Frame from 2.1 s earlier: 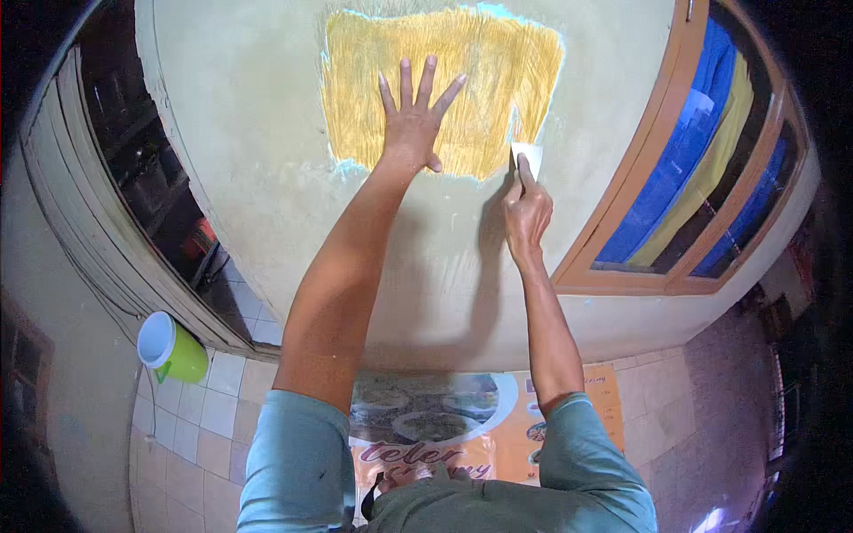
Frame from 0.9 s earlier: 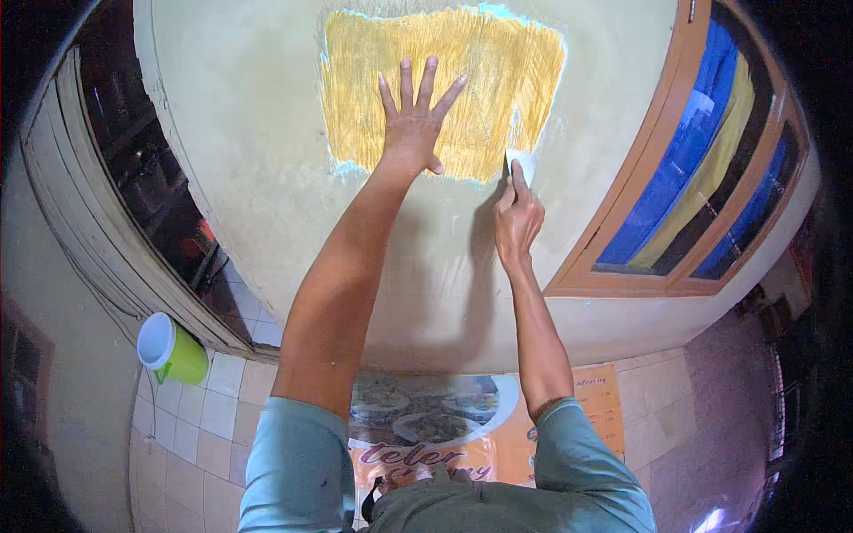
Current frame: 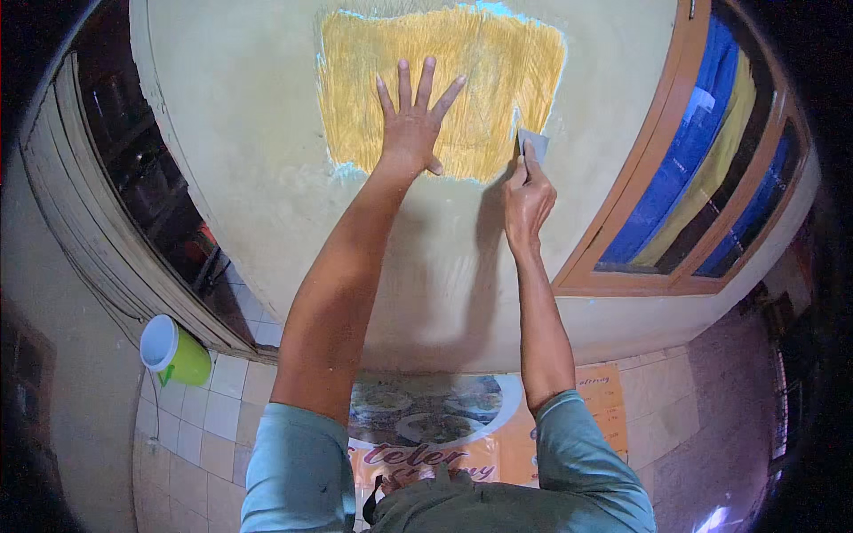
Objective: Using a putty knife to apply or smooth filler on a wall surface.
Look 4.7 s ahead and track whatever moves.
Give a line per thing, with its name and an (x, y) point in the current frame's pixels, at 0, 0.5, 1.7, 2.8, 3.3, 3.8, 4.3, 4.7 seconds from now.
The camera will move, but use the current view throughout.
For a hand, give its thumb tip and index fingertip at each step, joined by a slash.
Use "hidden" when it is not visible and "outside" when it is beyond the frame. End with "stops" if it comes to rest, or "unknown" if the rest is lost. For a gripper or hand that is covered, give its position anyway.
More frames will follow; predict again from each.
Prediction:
metal putty knife: (532, 148) (534, 146) (526, 156) (529, 148) (528, 150) (530, 122) (527, 132) (530, 120)
right hand: (525, 165)/(528, 145) (525, 162)/(529, 145) (521, 172)/(526, 152) (524, 167)/(526, 144) (522, 168)/(526, 147) (523, 147)/(528, 124) (524, 156)/(525, 132) (527, 140)/(528, 119)

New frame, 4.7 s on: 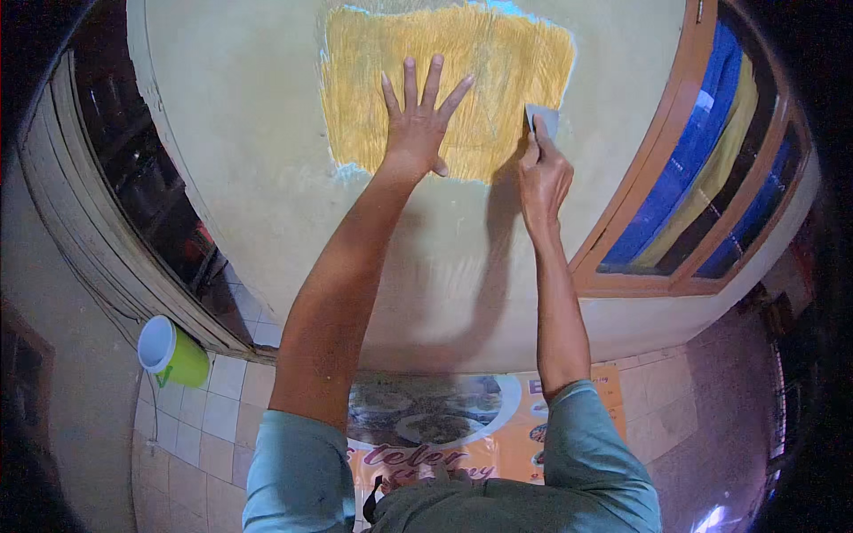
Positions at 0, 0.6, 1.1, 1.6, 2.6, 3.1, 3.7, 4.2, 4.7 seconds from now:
metal putty knife: (541, 123) (542, 156) (540, 193) (541, 186) (547, 193) (548, 174) (540, 194) (534, 190) (539, 184)
right hand: (537, 143)/(538, 121) (536, 170)/(542, 152) (531, 209)/(536, 189) (529, 209)/(537, 187) (537, 209)/(543, 187) (537, 198)/(545, 177) (531, 209)/(538, 189) (523, 211)/(530, 185) (529, 202)/(538, 180)

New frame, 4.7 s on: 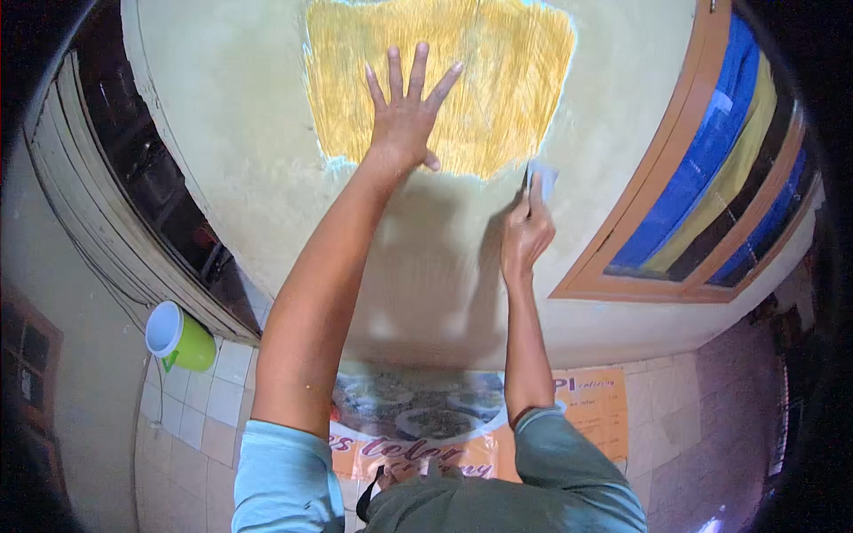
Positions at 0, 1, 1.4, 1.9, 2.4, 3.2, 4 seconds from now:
metal putty knife: (540, 181) (531, 200) (530, 217) (532, 207) (541, 184) (550, 172) (555, 167)
right hand: (529, 199)/(539, 176) (519, 218)/(528, 196) (517, 234)/(527, 212) (518, 223)/(528, 202) (528, 208)/(537, 184) (539, 191)/(547, 172) (549, 179)/(557, 160)

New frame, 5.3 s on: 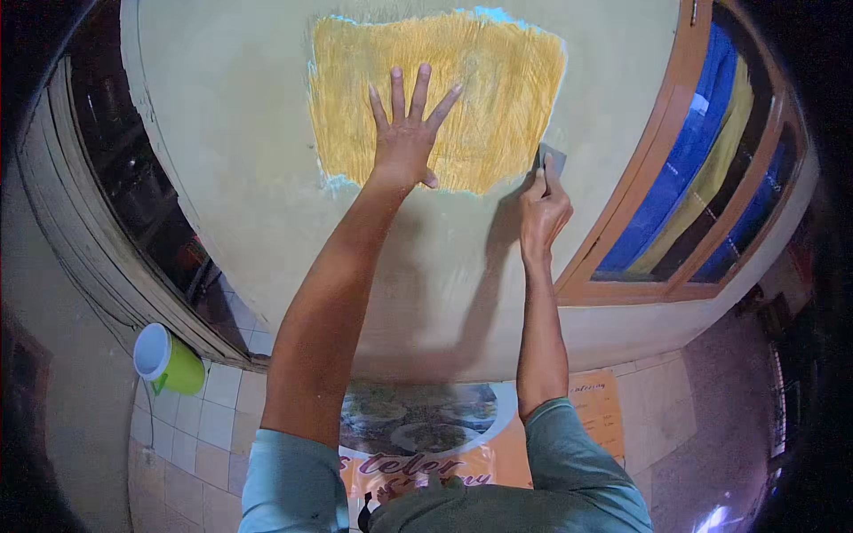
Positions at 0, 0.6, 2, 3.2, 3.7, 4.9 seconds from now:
metal putty knife: (550, 161) (541, 174) (560, 138) (561, 126) (555, 137) (562, 118)
right hand: (540, 183)/(546, 163) (537, 187)/(543, 169) (552, 154)/(558, 136) (557, 147)/(560, 126) (555, 146)/(559, 126) (559, 133)/(563, 114)

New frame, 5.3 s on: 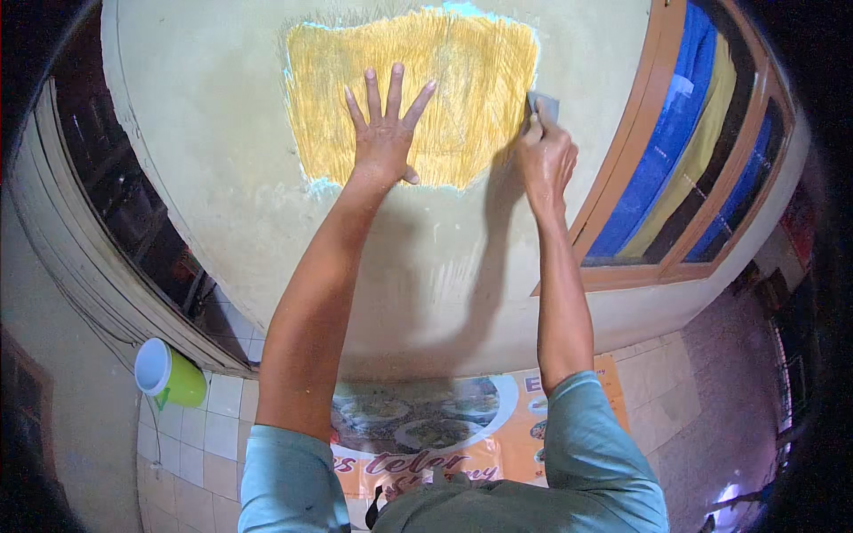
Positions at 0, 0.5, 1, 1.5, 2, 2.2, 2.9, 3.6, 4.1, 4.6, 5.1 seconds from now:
metal putty knife: (542, 108) (553, 96) (556, 84) (544, 98) (559, 80) (557, 84) (559, 76) (571, 40) (553, 71) (571, 39) (553, 60)
right hand: (541, 121)/(545, 103) (546, 111)/(548, 94) (550, 106)/(554, 91) (543, 107)/(546, 90) (551, 96)/(557, 80) (550, 100)/(554, 83) (554, 88)/(557, 72) (563, 56)/(567, 53) (554, 76)/(558, 63) (561, 60)/(565, 63) (550, 71)/(555, 61)

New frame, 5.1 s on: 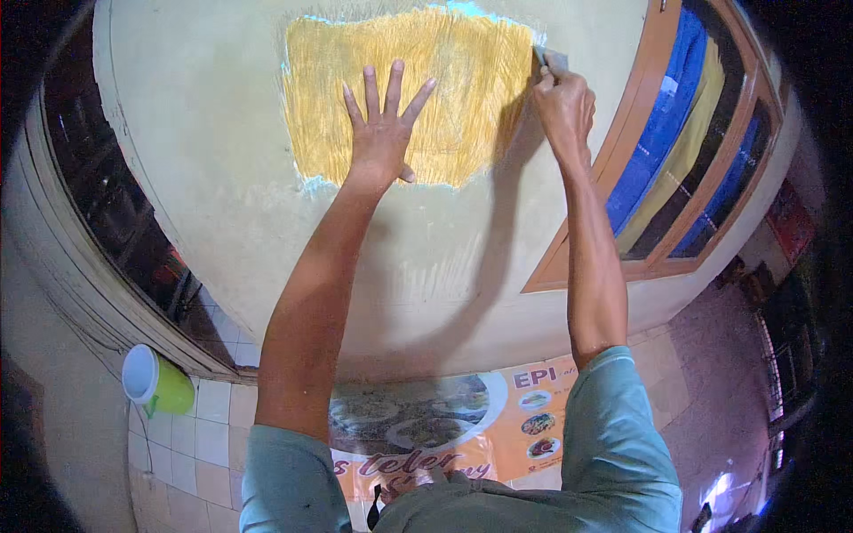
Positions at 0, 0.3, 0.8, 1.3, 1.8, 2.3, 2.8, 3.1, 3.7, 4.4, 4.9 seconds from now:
metal putty knife: (550, 63) (557, 55) (547, 67) (554, 37) (539, 61) (546, 36) (533, 50) (538, 36) (532, 35) (526, 40) (522, 33)
right hand: (548, 73)/(551, 63) (551, 66)/(553, 57) (544, 69)/(548, 60) (551, 56)/(552, 51) (539, 62)/(542, 57) (543, 56)/(543, 48) (532, 68)/(533, 55) (532, 54)/(535, 44) (527, 51)/(530, 45) (523, 51)/(528, 51) (519, 52)/(522, 39)

